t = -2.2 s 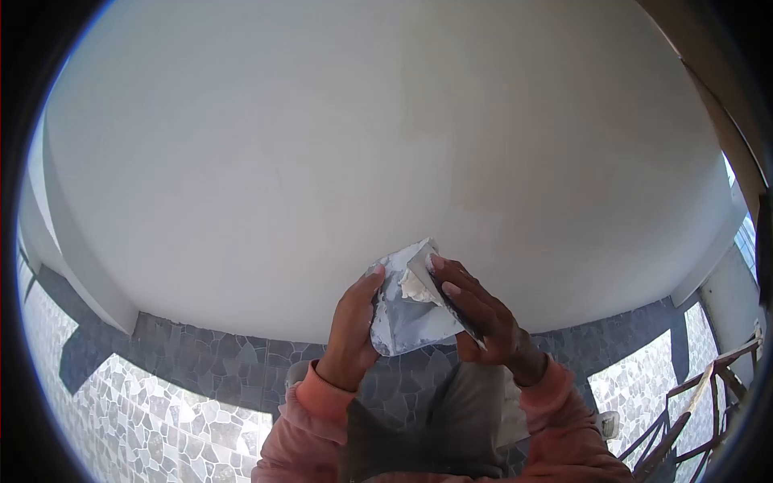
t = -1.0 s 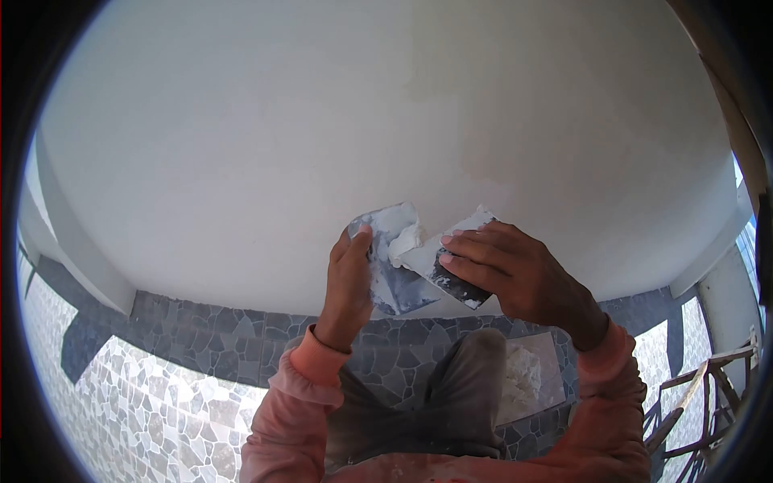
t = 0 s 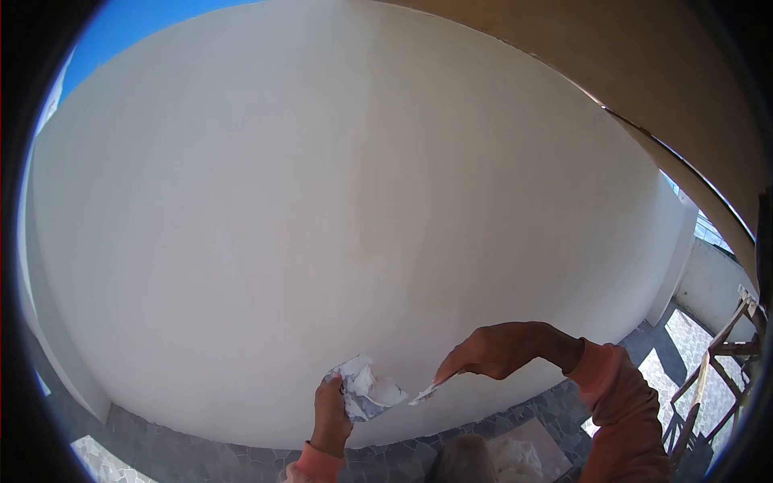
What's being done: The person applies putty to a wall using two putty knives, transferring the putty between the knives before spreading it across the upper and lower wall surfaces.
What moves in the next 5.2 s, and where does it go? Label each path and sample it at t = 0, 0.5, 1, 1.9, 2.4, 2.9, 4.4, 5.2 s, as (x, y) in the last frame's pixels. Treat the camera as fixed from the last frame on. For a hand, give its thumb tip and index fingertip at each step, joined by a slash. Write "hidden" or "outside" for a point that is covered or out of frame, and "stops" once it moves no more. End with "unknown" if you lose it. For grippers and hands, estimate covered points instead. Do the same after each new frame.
dark metal putty knife: (432, 390) (468, 125) (454, 35) (422, 23) (420, 29) (423, 61) (400, 20) (394, 54)
right hand: (460, 374)/(437, 380) (483, 125)/(474, 113) (478, 47)/(461, 32) (448, 33)/(427, 17) (450, 45)/(423, 25) (450, 74)/(424, 53) (426, 32)/(406, 15) (420, 64)/(397, 44)

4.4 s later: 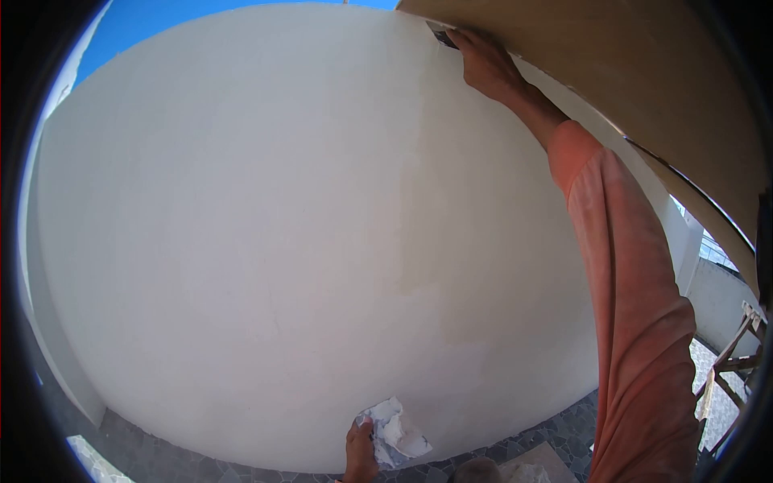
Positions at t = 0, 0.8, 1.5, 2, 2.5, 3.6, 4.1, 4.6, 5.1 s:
dark metal putty knife: (444, 35) (441, 72) (436, 42) (464, 85) (503, 64) (527, 99) (527, 91) (509, 62) (498, 101)
right hand: (471, 51)/(450, 30) (468, 87)/(446, 62) (459, 61)/(440, 38) (491, 103)/(469, 79) (525, 86)/(506, 59) (548, 119)/(529, 94) (547, 114)/(529, 87) (530, 83)/(514, 58) (524, 113)/(502, 88)

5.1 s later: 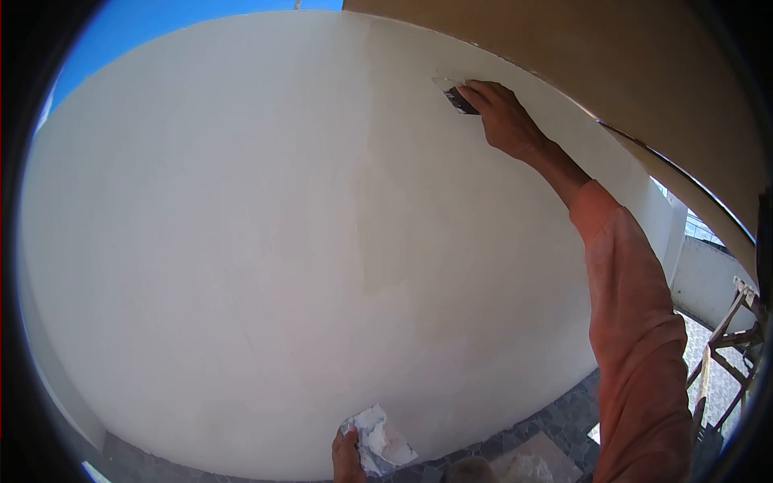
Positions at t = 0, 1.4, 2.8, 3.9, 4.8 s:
dark metal putty knife: (459, 95) (441, 72) (528, 116) (381, 29) (376, 68)
right hand: (488, 106)/(463, 82) (467, 90)/(448, 64) (532, 137)/(532, 121) (415, 44)/(392, 25) (409, 84)/(385, 56)

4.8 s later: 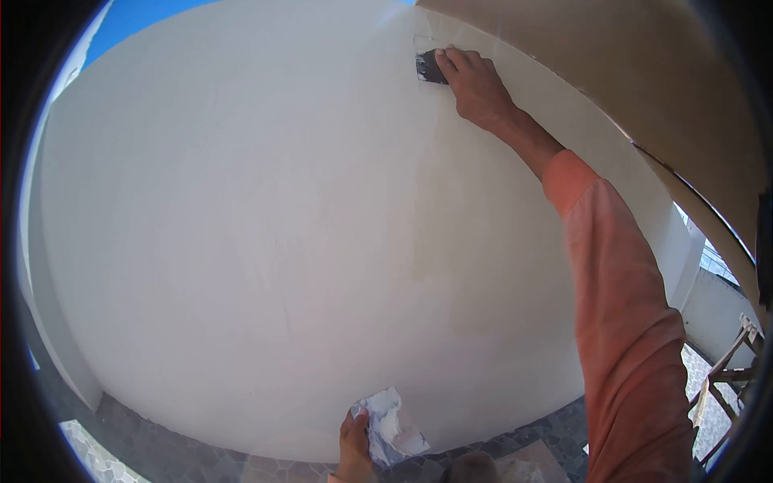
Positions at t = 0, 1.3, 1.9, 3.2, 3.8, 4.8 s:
dark metal putty knife: (431, 62) (487, 51) (479, 42) (509, 93) (511, 85) (521, 80)
right hand: (461, 81)/(441, 51) (509, 71)/(493, 46) (502, 65)/(487, 40) (537, 109)/(513, 82) (536, 102)/(516, 76) (538, 105)/(531, 79)

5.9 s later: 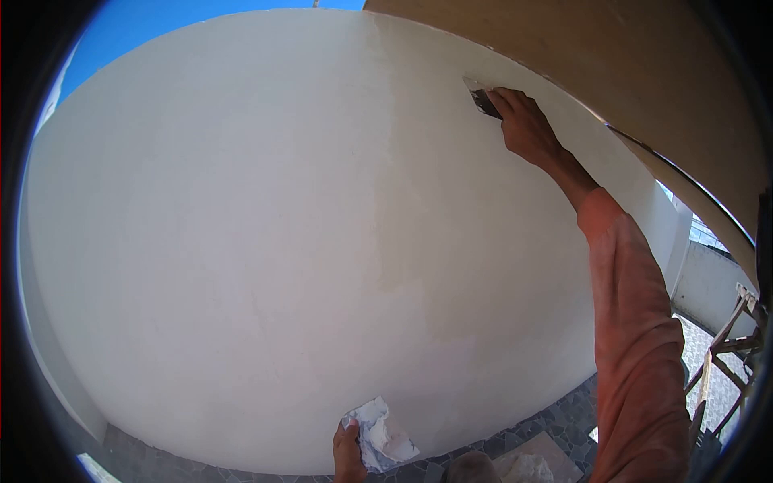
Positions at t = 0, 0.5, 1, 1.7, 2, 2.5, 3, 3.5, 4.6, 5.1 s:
dark metal putty knife: (484, 98) (502, 75) (540, 92) (530, 82) (522, 77) (533, 86) (481, 73) (533, 90) (532, 87) (467, 65)
right hand: (508, 115)/(496, 89) (521, 95)/(508, 69) (541, 114)/(543, 102) (533, 101)/(533, 88) (526, 96)/(528, 89) (535, 102)/(534, 88) (502, 92)/(495, 81) (532, 106)/(536, 99) (533, 104)/(536, 100) (475, 89)/(478, 82)

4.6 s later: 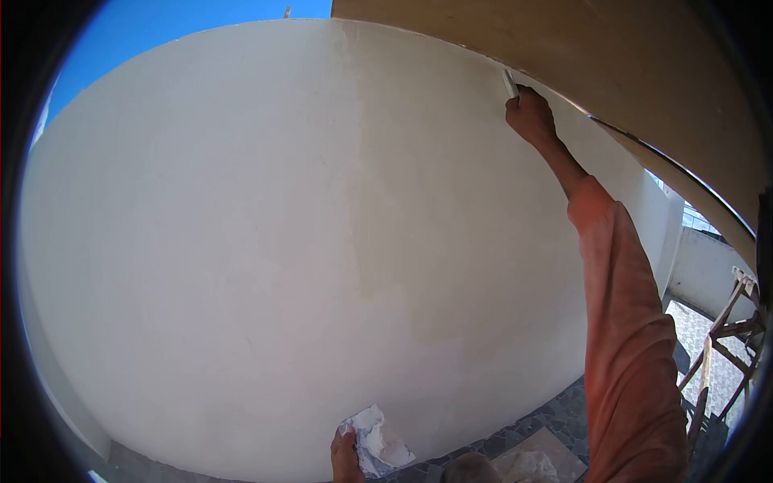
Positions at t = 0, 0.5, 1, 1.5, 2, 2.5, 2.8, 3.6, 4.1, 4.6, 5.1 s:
putty knife heaped with white putty: (377, 441) (377, 441) (377, 441) (376, 441) (373, 443) (376, 440) (374, 442) (372, 443) (368, 450) (383, 456) (379, 458)
dark metal putty knife: (511, 83) (442, 65) (490, 69) (438, 57) (360, 124) (403, 281) (434, 327) (415, 208) (391, 461) (415, 466) (427, 438)
left hand: (350, 428)/(359, 419) (350, 429)/(359, 419) (350, 430)/(358, 419) (349, 431)/(359, 420) (345, 430)/(356, 420) (348, 430)/(358, 418) (346, 432)/(355, 420) (344, 432)/(355, 420) (347, 438)/(365, 429) (367, 443)/(381, 435) (355, 440)/(366, 432)
right hand: (513, 100)/(516, 97) (451, 89)/(455, 82) (491, 90)/(496, 86) (440, 82)/(448, 80) (390, 147)/(373, 121) (425, 296)/(411, 283) (443, 338)/(441, 339) (431, 219)/(413, 208) (421, 474)/(382, 467) (431, 473)/(404, 466) (442, 443)/(427, 430)

